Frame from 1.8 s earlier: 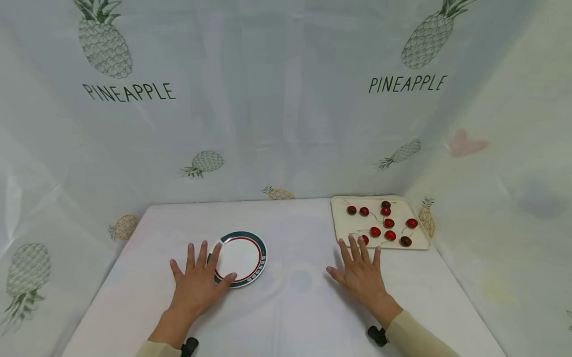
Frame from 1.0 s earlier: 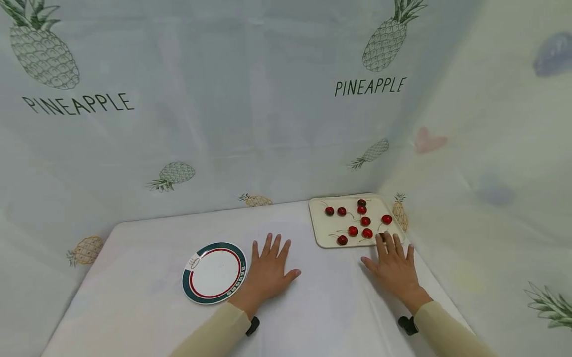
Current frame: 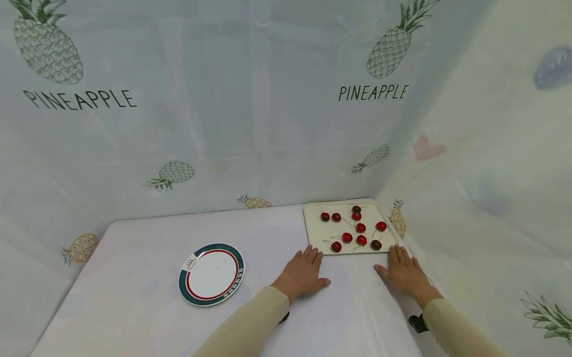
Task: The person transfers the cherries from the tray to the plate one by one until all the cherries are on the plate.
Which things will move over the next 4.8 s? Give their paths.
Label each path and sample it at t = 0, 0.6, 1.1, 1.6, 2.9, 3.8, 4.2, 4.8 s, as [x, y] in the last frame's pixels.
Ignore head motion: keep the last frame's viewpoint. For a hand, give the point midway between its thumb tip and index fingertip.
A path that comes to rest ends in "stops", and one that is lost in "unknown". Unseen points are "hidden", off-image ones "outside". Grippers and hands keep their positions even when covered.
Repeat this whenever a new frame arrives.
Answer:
cream rectangular tray: [350, 227] [317, 243] [302, 253] [300, 259] stops
left hand: [327, 271] [293, 294] [272, 313] [264, 320] [170, 264] [184, 269] [184, 273] [186, 273]
right hand: [388, 261] [358, 276] [343, 292] [339, 301] [342, 290] [341, 289] unknown

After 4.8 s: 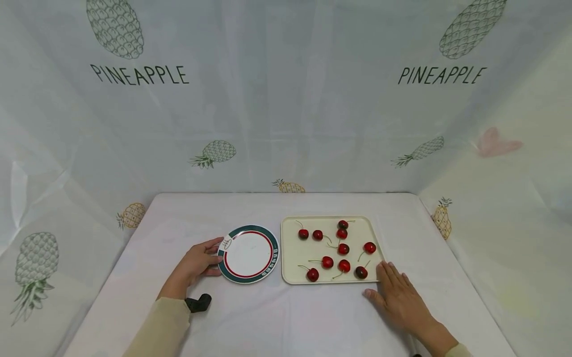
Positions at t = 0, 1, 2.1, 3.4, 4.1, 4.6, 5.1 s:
dark red cherry: [361, 273] [361, 273] [357, 269] [302, 234] [243, 250] [239, 253] [233, 256]
right hand: [377, 283] [375, 265] [375, 264] [314, 244] [262, 251] [256, 254] [250, 256]

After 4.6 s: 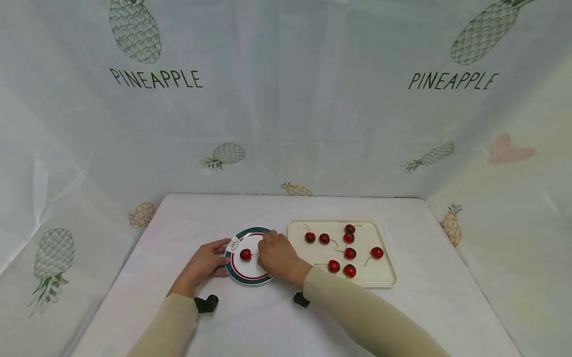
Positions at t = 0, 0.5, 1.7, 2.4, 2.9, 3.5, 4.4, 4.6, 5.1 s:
right hand: [263, 256] [257, 258] [296, 247] [369, 262] [377, 266] [394, 273] [398, 275] [398, 274] [395, 267]

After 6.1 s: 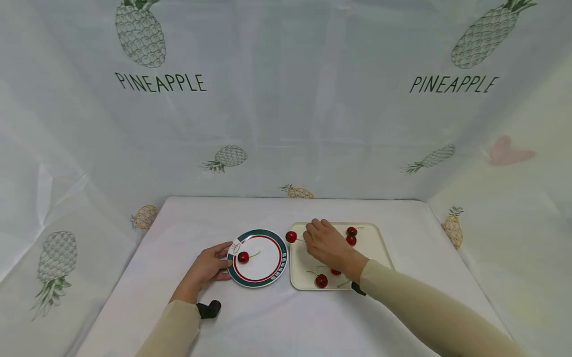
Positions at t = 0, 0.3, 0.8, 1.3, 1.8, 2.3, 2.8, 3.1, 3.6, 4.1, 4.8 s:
red cherry: [291, 237] [260, 239] [259, 253] stops
bright red cherry: [353, 274] [353, 274] [353, 274] [353, 274] [353, 274] [353, 274] [353, 274] [363, 269] [369, 266] stops
right hand: [315, 241] [281, 242] [273, 244] [295, 239] [346, 245] [352, 276] [360, 283] [374, 277] [377, 279] [378, 286] [391, 282]

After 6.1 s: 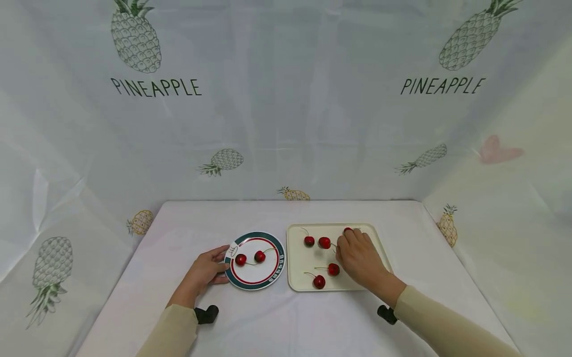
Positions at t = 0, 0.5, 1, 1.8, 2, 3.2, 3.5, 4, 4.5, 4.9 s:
bright red cherry: [324, 243] [275, 251] [243, 268] stops
right hand: [345, 250] [292, 257] [257, 270] [251, 275] [252, 276] [257, 276] [276, 271] [329, 253] [340, 253] [338, 254]

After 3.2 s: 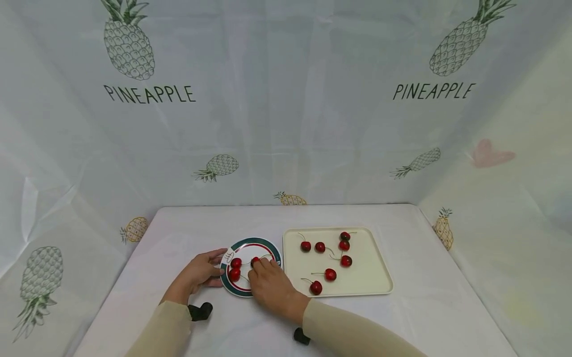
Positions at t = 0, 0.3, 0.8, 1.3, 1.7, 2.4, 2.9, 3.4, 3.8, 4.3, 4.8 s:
right hand: [253, 282] [272, 278] [325, 258] [337, 257] [335, 259] [363, 253] [370, 261] [357, 271] [352, 257] [339, 256] [350, 255]

